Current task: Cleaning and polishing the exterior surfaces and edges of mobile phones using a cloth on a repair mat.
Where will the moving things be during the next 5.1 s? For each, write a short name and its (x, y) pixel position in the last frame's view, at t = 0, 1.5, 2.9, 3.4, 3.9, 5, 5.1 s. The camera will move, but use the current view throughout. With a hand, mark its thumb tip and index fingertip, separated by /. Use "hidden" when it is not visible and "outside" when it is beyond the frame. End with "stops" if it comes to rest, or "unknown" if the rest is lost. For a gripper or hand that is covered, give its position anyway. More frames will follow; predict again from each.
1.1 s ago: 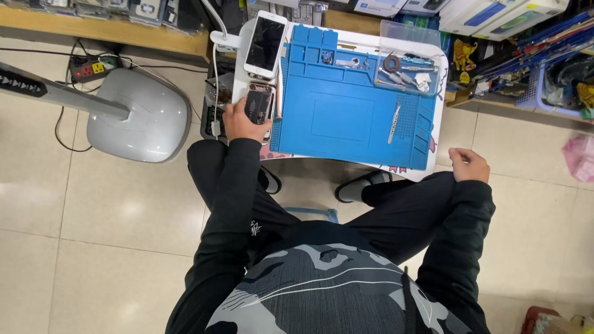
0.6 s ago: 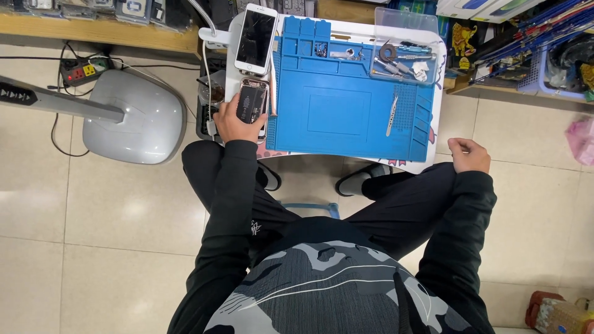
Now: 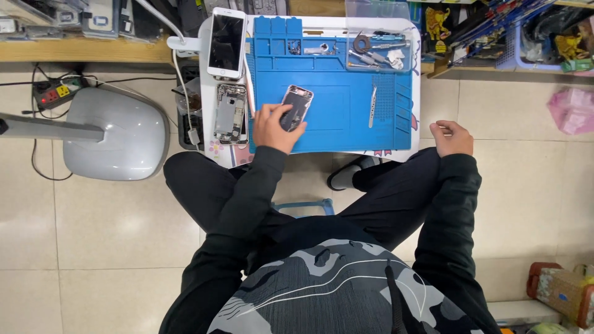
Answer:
opened rose-gold phone chassis: (294, 109) (321, 116) (324, 111) stops
black phone battery: (291, 109) (318, 115) (320, 113) (320, 113) (321, 113) (327, 79) (322, 75)
left hand: (304, 124)/(290, 109) (315, 139)/(313, 128) (321, 141)/(318, 91) (319, 140)/(320, 93) (319, 140)/(320, 93) (310, 81)/(314, 78) (307, 73)/(313, 76)
right hand: (434, 124)/(439, 122) (436, 146)/(441, 141) (324, 104)/(327, 96) (326, 95)/(330, 98) (327, 96)/(330, 97) (341, 77)/(336, 74) (344, 74)/(336, 76)

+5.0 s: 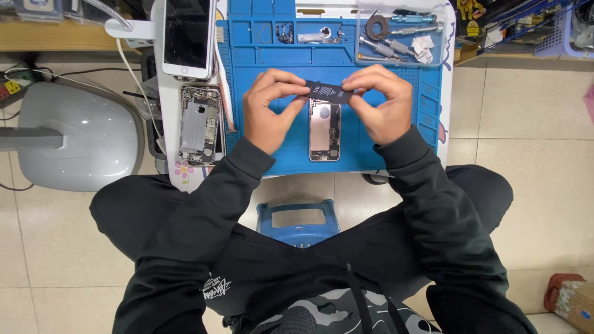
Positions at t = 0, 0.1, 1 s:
black phone battery: (328, 92) (321, 88) (319, 79)
left hand: (304, 94)/(309, 90) (298, 84)/(307, 90) (317, 99)/(312, 91)
right hand: (349, 87)/(342, 85) (353, 84)/(342, 90) (338, 90)/(344, 59)

